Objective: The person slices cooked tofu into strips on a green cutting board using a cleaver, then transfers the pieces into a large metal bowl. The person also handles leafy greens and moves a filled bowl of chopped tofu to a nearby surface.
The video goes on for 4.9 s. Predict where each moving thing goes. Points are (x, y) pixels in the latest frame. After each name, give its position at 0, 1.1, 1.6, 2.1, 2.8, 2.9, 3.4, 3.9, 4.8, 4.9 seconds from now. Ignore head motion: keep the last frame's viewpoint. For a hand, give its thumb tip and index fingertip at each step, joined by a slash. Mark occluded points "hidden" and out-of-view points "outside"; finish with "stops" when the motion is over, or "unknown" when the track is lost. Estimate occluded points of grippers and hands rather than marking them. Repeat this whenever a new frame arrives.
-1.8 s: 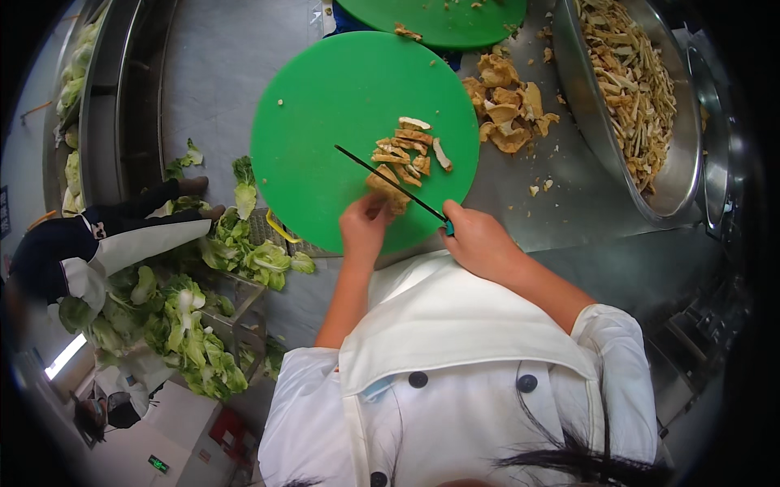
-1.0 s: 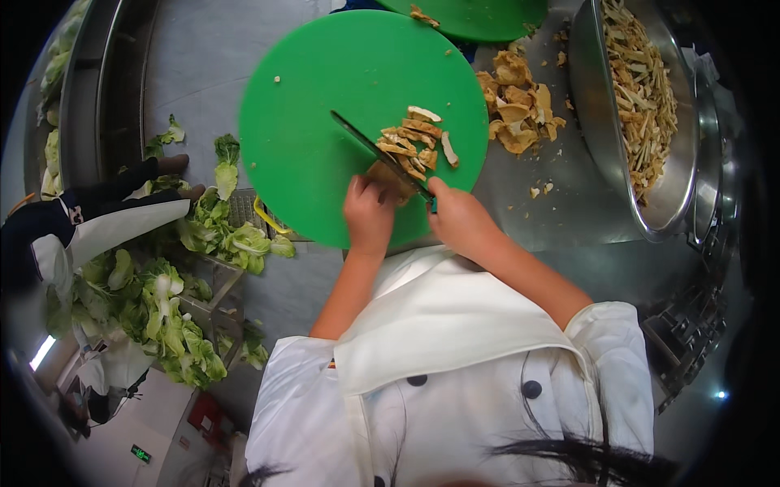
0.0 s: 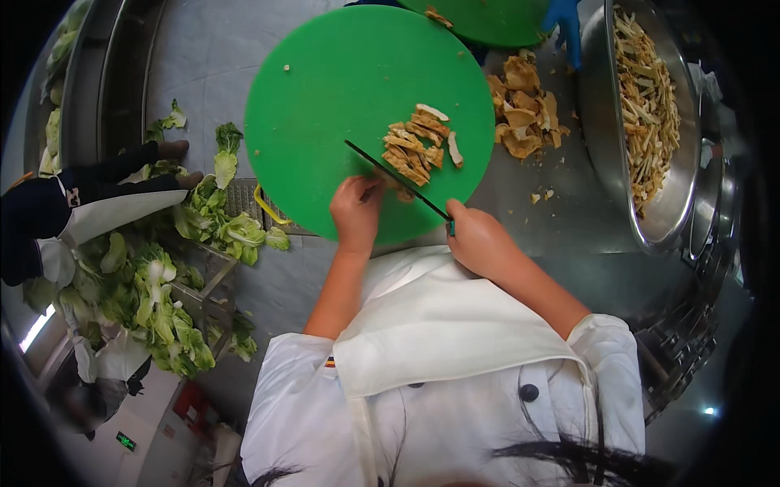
cleaver with teal handle: (401, 181) (499, 233) (493, 247) (431, 193) (373, 190) (385, 179) (376, 191) (467, 233) (551, 214) (531, 200)
small flat tofu piece: hidden hidden (500, 108) (383, 192) (380, 197) (384, 198) (382, 194) (398, 186) hidden hidden
broad golden tofu slab: (522, 144) (522, 144) (522, 144) (522, 144) (522, 144) (522, 144) (522, 144) (522, 144) (466, 145) (420, 174)
left hand: (379, 184)/(375, 183) (477, 151)/(485, 141) (500, 125)/(501, 111) (371, 197)/(360, 187) (377, 210)/(376, 200) (374, 212)/(374, 200) (373, 208)/(373, 207) (381, 189)/(386, 180) (472, 144)/(461, 127) (419, 163)/(400, 141)
right hand: (451, 231)/(454, 220) (511, 269)/(521, 269) (510, 277)/(519, 276) (469, 244)/(479, 235) (435, 225)/(435, 213) (440, 225)/(441, 214) (437, 231)/(436, 219) (500, 263)/(506, 256) (526, 256)/(533, 252) (516, 251)/(524, 248)

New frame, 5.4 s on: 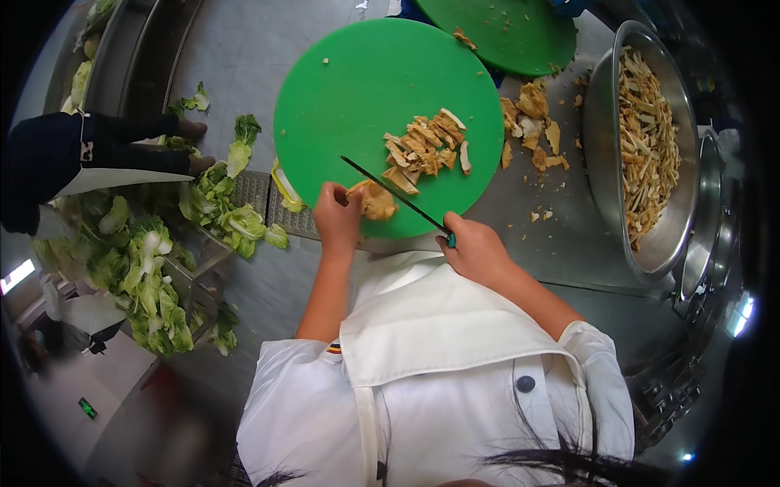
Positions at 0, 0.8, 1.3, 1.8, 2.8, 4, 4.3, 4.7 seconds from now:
cleaver with teal handle: (399, 196) (389, 182) (391, 182) (384, 178) (493, 222) (397, 210) (384, 211) (414, 191)
broad golden tofu slab: (373, 201) (392, 191) (388, 193) (385, 197) hidden hidden hidden hidden
narrow tofu piece: hidden hidden hidden hidden hidden (368, 201) (370, 200) (376, 184)
left hand: (362, 192)/(348, 195) (372, 206)/(367, 204) (371, 207)/(367, 203) (369, 207)/(366, 204) (391, 180)/(403, 170) (364, 205)/(355, 200) (361, 206)/(361, 202) (367, 193)/(365, 190)
right hand: (441, 240)/(452, 231) (443, 232)/(441, 221) (440, 234)/(440, 222) (435, 226)/(433, 216) (500, 259)/(508, 259) (450, 250)/(452, 241) (440, 250)/(440, 240) (468, 243)/(472, 231)

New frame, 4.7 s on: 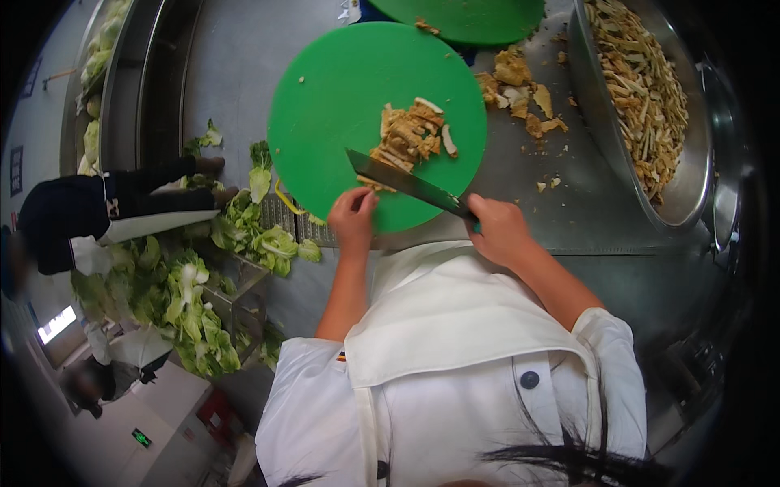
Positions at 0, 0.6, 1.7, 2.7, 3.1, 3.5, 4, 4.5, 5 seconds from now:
cleaver with teal handle: (408, 184) (547, 234) (399, 207) (383, 198) (383, 199) (427, 195) (550, 211) (526, 175) (451, 188)
pale tofu piece: (518, 100) (520, 96) (385, 208) (383, 207) (381, 207) (373, 189) hidden hidden hidden
ragged brown tofu piece: (489, 89) (489, 89) (489, 89) (489, 89) (489, 89) (489, 89) (476, 82) (427, 122) (379, 189)
left hand: (368, 194)/(366, 192) (507, 116)/(523, 101) (388, 221)/(376, 209) (378, 218)/(377, 215) (375, 222)/(375, 220) (361, 197)/(362, 191) (477, 97)/(477, 90) (423, 131)/(423, 113) (386, 222)/(383, 202)
right hand: (471, 226)/(473, 212) (541, 269)/(549, 272) (456, 234)/(458, 226) (441, 223)/(437, 216) (434, 226)/(431, 214) (488, 227)/(493, 219) (548, 246)/(558, 251) (541, 223)/(548, 220) (488, 231)/(501, 224)

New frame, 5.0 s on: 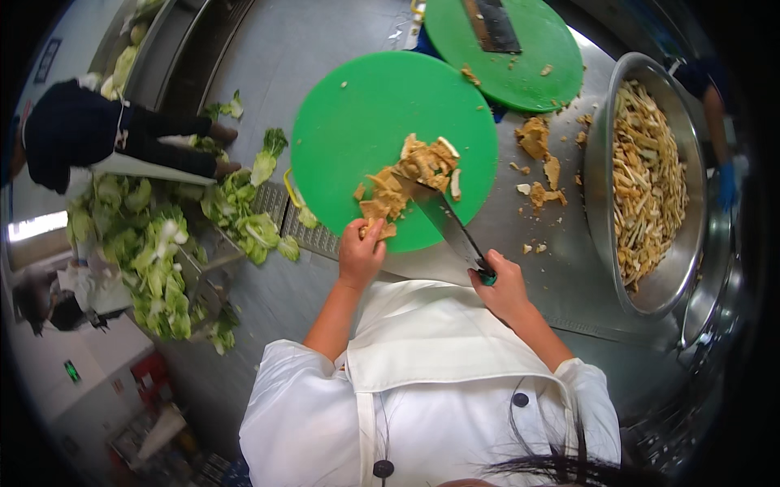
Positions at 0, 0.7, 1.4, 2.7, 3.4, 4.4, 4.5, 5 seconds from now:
cleaver with teal handle: (448, 225) (387, 221) (391, 220) (391, 206) (416, 195) (532, 283) (534, 282) (539, 285)
ragged brown tofu piece: (383, 207) (382, 221) (382, 226) (381, 228) (361, 198) hidden hidden hidden
bunch of golden tofu pieces: (533, 136) (533, 136) (533, 136) (533, 136) (533, 136) (520, 144) (521, 147) (542, 189)
left hand: (378, 240)/(382, 220) (390, 237)/(388, 228) (383, 238)/(376, 234) (383, 230)/(377, 226) (361, 204)/(353, 188) (519, 147)/(516, 126) (516, 148)/(514, 129) (541, 187)/(546, 171)
right hand: (471, 273)/(485, 270) (433, 259)/(431, 251) (434, 264)/(434, 254) (429, 247)/(432, 240) (450, 245)/(459, 241) (521, 324)/(529, 323) (523, 323)/(531, 321) (528, 322)/(535, 319)

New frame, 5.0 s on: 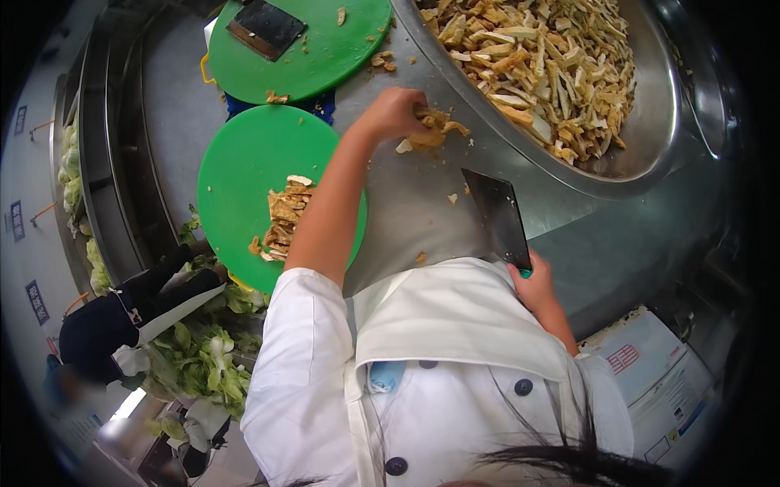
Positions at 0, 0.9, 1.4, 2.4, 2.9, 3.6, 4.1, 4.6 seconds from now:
cleaver with teal handle: (498, 219) (497, 219) (495, 226) (499, 210) (458, 200) (311, 274) (295, 271) (459, 213)
bunch of golden tofu pieces: (428, 129) (307, 166) (384, 105) (352, 217) (340, 264) (316, 303) (311, 297) (372, 255)
left hand: (424, 128)/(420, 107) (318, 166)/(307, 146) (383, 99)/(398, 77) (410, 153)/(413, 148) (341, 243)/(341, 243) (301, 281)/(304, 284) (301, 273)/(302, 272) (370, 223)/(364, 215)
right hand: (507, 265)/(516, 255) (502, 266)/(511, 254) (503, 270)/(510, 260) (504, 263)/(509, 250) (479, 255)/(484, 244) (361, 288)/(357, 279) (344, 274)/(339, 268) (465, 256)/(474, 253)

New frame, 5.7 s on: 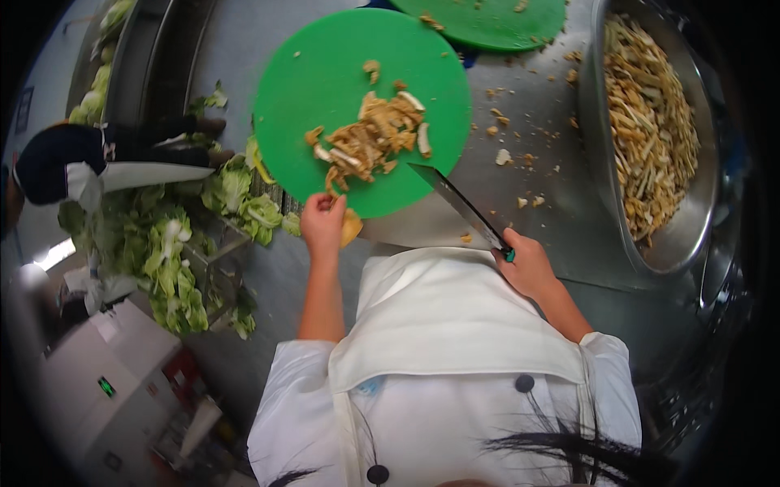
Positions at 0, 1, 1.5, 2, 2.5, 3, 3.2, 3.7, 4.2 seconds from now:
cleaver with teal handle: (461, 207) (350, 196) (351, 198) (335, 180) (348, 194) (359, 173) (347, 180) (331, 188) (335, 185)
bunch of golden tofu pieces: (349, 226) (359, 229) (360, 228) (356, 230) (329, 229) (326, 191) (325, 189) (334, 190) (335, 188)
long curved tofu scrap: (331, 183) (344, 184) (348, 187) (346, 180) hidden hidden hidden hidden hidden
left hand: (342, 198)/(332, 198) (349, 197)/(348, 198) (349, 196)/(349, 193) (347, 199)/(351, 200) (318, 198)/(322, 202) (313, 175)/(307, 169) (320, 193)/(305, 182) (330, 197)/(317, 188) (330, 196)/(319, 184)
right hand: (493, 251)/(504, 247) (407, 228)/(405, 220) (406, 228)/(405, 221) (390, 213)/(388, 205) (403, 225)/(401, 214) (403, 213)/(404, 204) (394, 220)/(396, 212) (386, 217)/(385, 209) (388, 216)/(387, 208)

